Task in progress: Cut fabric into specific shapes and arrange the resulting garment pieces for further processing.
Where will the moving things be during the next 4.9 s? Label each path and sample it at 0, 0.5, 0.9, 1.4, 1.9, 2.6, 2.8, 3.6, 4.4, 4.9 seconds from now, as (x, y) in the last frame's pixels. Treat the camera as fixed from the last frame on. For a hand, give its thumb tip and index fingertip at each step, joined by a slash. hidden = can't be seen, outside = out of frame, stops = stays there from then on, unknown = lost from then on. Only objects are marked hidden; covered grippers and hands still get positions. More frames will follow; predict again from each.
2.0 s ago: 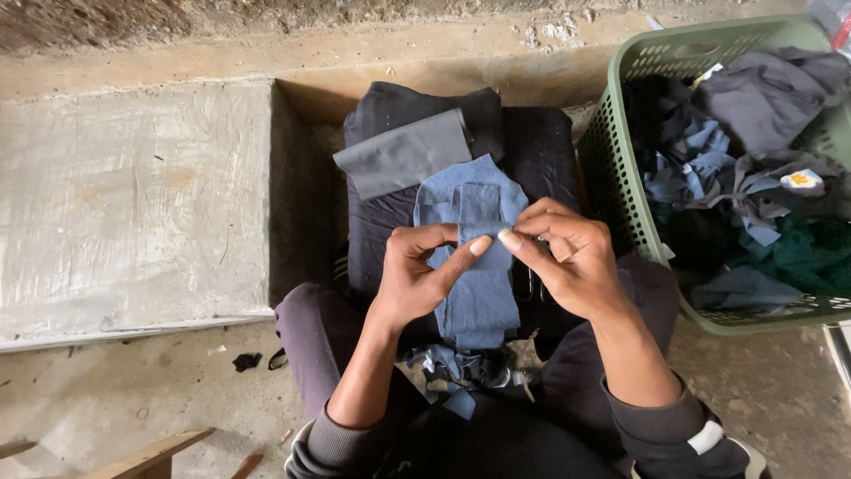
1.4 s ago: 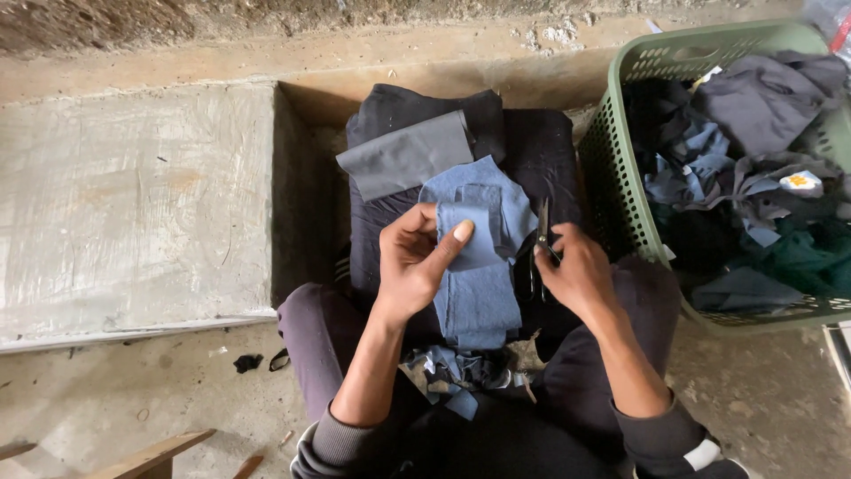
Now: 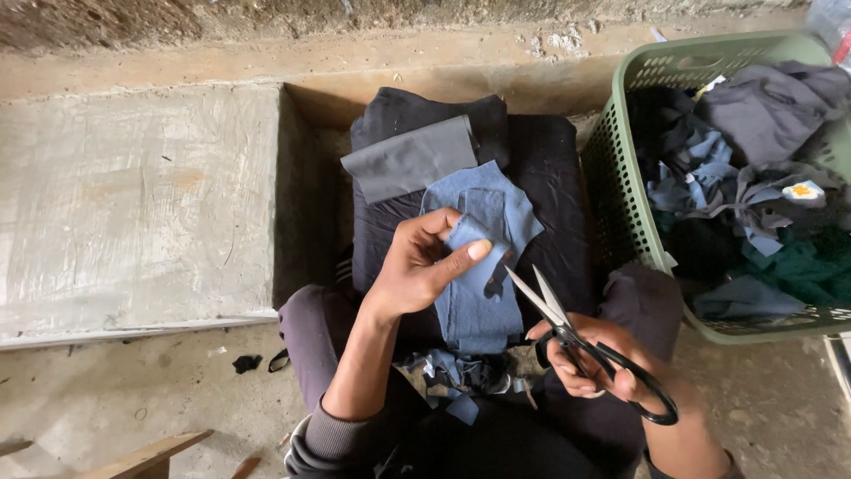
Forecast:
black-handled scissors: (574, 339) (572, 339) (559, 327) (555, 320) (558, 321) (556, 326) (559, 323) (559, 321) (555, 327) (551, 330)
long blue fabric panel: (479, 255) (484, 277) stops
left hand: (485, 247)/(475, 257) (501, 281)/(470, 264) (510, 282)/(506, 212) (506, 272)/(502, 271) (511, 282)/(507, 278) (507, 281)/(512, 268) (507, 284)/(512, 270) (511, 283)/(515, 273) (509, 285)/(511, 276) (511, 286)/(510, 280)
right hand: (628, 380)/(531, 336) (614, 371)/(525, 332) (592, 355)/(512, 314) (590, 348)/(510, 308) (604, 340)/(505, 319) (596, 342)/(497, 315) (607, 339)/(500, 318) (601, 340)/(503, 310) (586, 353)/(507, 317) (566, 342)/(504, 321)

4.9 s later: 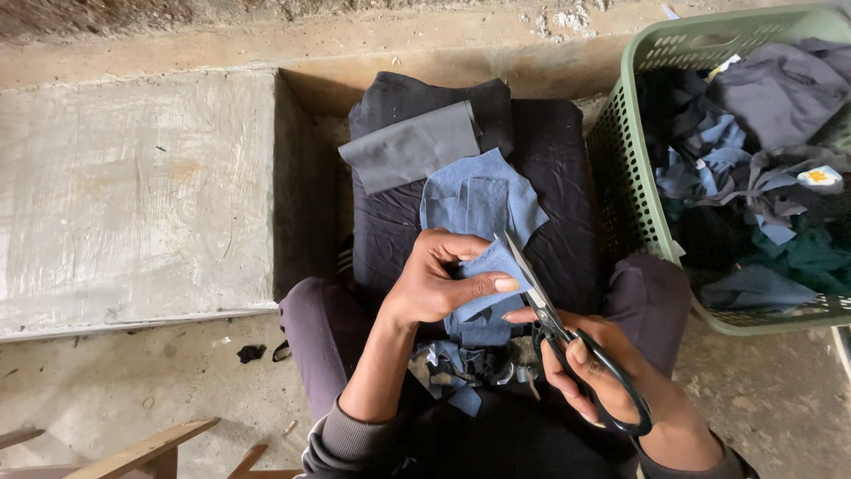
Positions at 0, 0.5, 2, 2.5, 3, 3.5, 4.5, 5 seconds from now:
black-handled scissors: (556, 330) (556, 330) (578, 242) (563, 234) (567, 242) stops
long blue fabric panel: (489, 277) (490, 277) (483, 269) (479, 262) (489, 265) (493, 267) (454, 228) (518, 211)
left hand: (515, 284)/(513, 278) (515, 286)/(518, 275) (504, 264)/(505, 243) (474, 230)/(488, 235) (495, 239)/(490, 216) (488, 231)/(490, 219) (414, 190)/(422, 189) (480, 174)/(488, 169)
right hand: (572, 344)/(507, 318) (563, 342)/(512, 319) (544, 248)/(568, 235) (549, 250)/(574, 237) (516, 272)/(506, 260) (532, 264)/(520, 266) (558, 377)/(553, 392) (493, 278)/(501, 243)

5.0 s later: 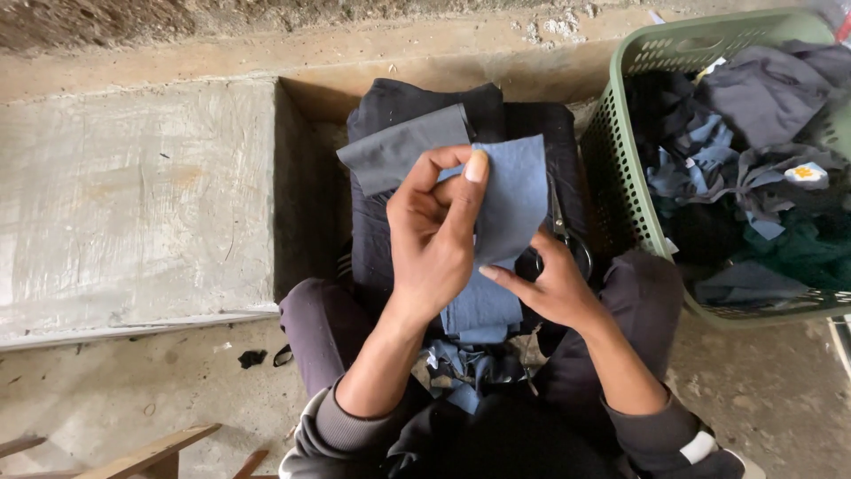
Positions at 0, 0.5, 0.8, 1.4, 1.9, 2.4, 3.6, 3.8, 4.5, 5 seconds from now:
long blue fabric panel: (509, 206) (414, 185) (436, 226) (501, 244) (516, 286) (519, 271) (515, 273) (517, 273) (520, 283) (519, 287)
left hand: (470, 167)/(478, 163) outside (347, 17)/(363, 20) (374, 110)/(383, 116) (472, 222)/(480, 216) (466, 227)/(474, 223) (480, 242)/(487, 242) (482, 242)/(491, 243) (493, 247)/(502, 244) (504, 262)/(497, 242)
right hand: (488, 274)/(495, 240) (488, 341)/(521, 344) (516, 336)/(538, 349) (583, 306)/(564, 307) (558, 280)/(538, 248) (540, 286)/(541, 279) (530, 247)/(561, 275) (523, 253)/(556, 280) (509, 259)/(549, 282) (509, 252)/(548, 283)

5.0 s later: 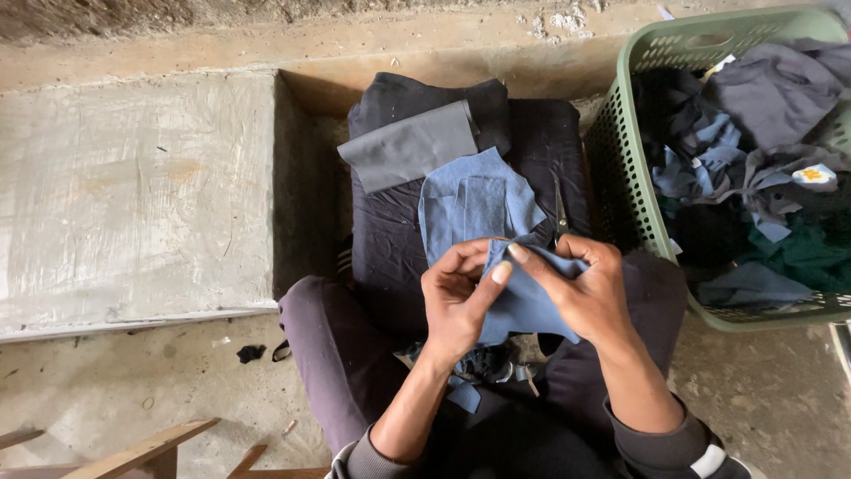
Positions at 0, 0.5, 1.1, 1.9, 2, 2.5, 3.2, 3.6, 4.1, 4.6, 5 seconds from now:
long blue fabric panel: (524, 289) (527, 288) (527, 303) (490, 272) (479, 268) (473, 266) (495, 247) stops
large blue fabric piece: (711, 149) (711, 149) (711, 149) (711, 149) (711, 149) (711, 149) (711, 149) (711, 149) (711, 149) (704, 151) (784, 146)
left hand: (510, 264)/(503, 243) (500, 264)/(498, 260) (515, 290)/(507, 280) (492, 315)/(479, 330) (491, 316)/(481, 328) (493, 321)/(477, 340) (493, 375)/(455, 400) (482, 264)/(476, 243) (509, 268)/(479, 220) stops
right hand: (514, 253)/(553, 285) (518, 263)/(562, 294) (528, 300)/(526, 283) (474, 198)/(475, 191) (457, 198)/(460, 193) (445, 197)/(447, 192) (452, 250)/(467, 202) (471, 250)/(482, 213) (675, 193)/(676, 176) (683, 176)/(683, 177) outside

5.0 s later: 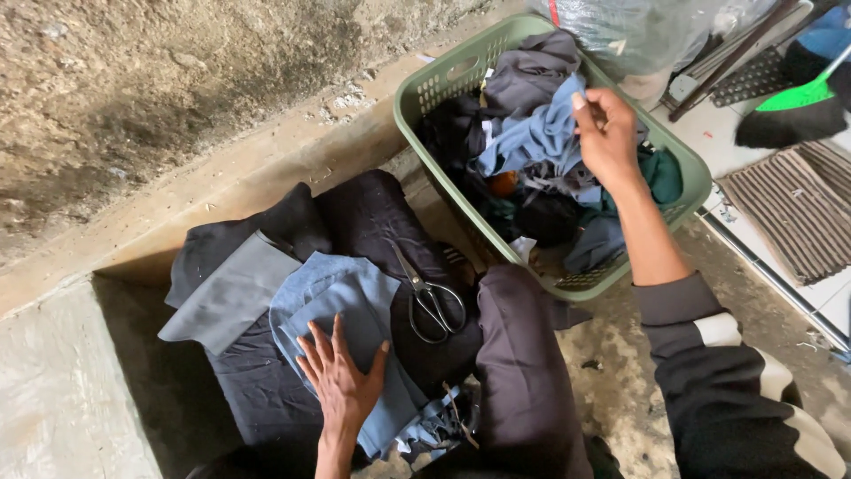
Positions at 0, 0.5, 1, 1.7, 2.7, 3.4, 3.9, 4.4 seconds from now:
large blue fabric piece: (536, 137) (554, 142) (590, 189) (620, 183) (487, 213) (441, 268) (305, 349) (182, 331)
narrow blue fabric strip: hidden (626, 45) (695, 101) (694, 83) (659, 139) (580, 222) stops
left hand: (385, 346)/(336, 315) (494, 237)/(453, 191) (506, 187)/(503, 188) (579, 234)/(535, 169) (466, 178)/(466, 169) (381, 243)/(394, 251) (176, 399)/(188, 388) outside
right hand: (575, 99)/(574, 106) (653, 49)/(641, 66) (738, 91)/(724, 102) (738, 92)/(728, 117) (711, 150)/(706, 154) (543, 220)/(500, 196) (490, 201)/(514, 213) (410, 115)/(444, 133)

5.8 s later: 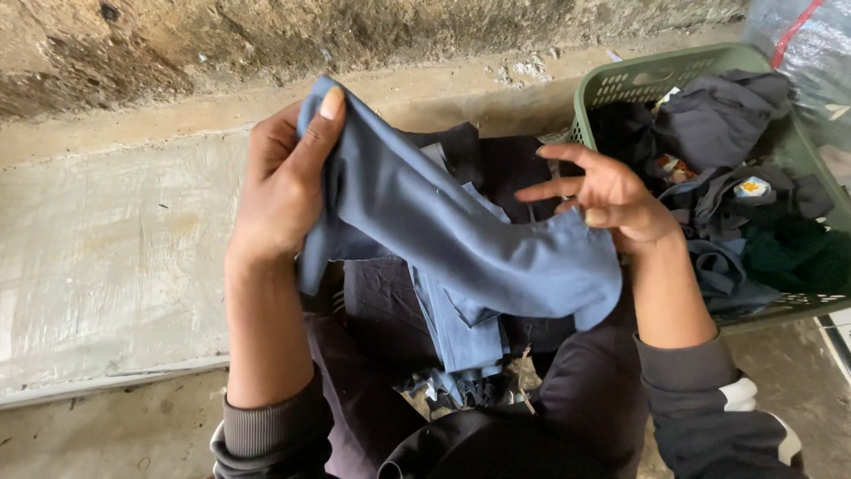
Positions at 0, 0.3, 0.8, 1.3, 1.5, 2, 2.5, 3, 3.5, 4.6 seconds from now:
large blue fabric piece: (445, 233) (442, 233) (458, 224) (497, 233) (504, 236) (465, 190) (429, 176) (436, 134) (453, 272) (455, 317)
left hand: (339, 99)/(329, 155) (356, 108)/(338, 154) (328, 118)/(324, 157) (491, 217)/(472, 135) (520, 213)/(501, 214) (418, 103)/(416, 135) (207, 61)/(210, 151) (179, 54)/(199, 125) (308, 366)/(306, 378) (305, 322)/(299, 317)
right hand: (583, 223)/(542, 156) (571, 241)/(556, 187) (601, 209)/(611, 167) (529, 188)/(539, 158) (517, 189)/(529, 164) (535, 235)/(561, 232) (678, 143)/(684, 146) (722, 23)/(712, 46) (642, 303)/(634, 295) (574, 256)/(585, 256)

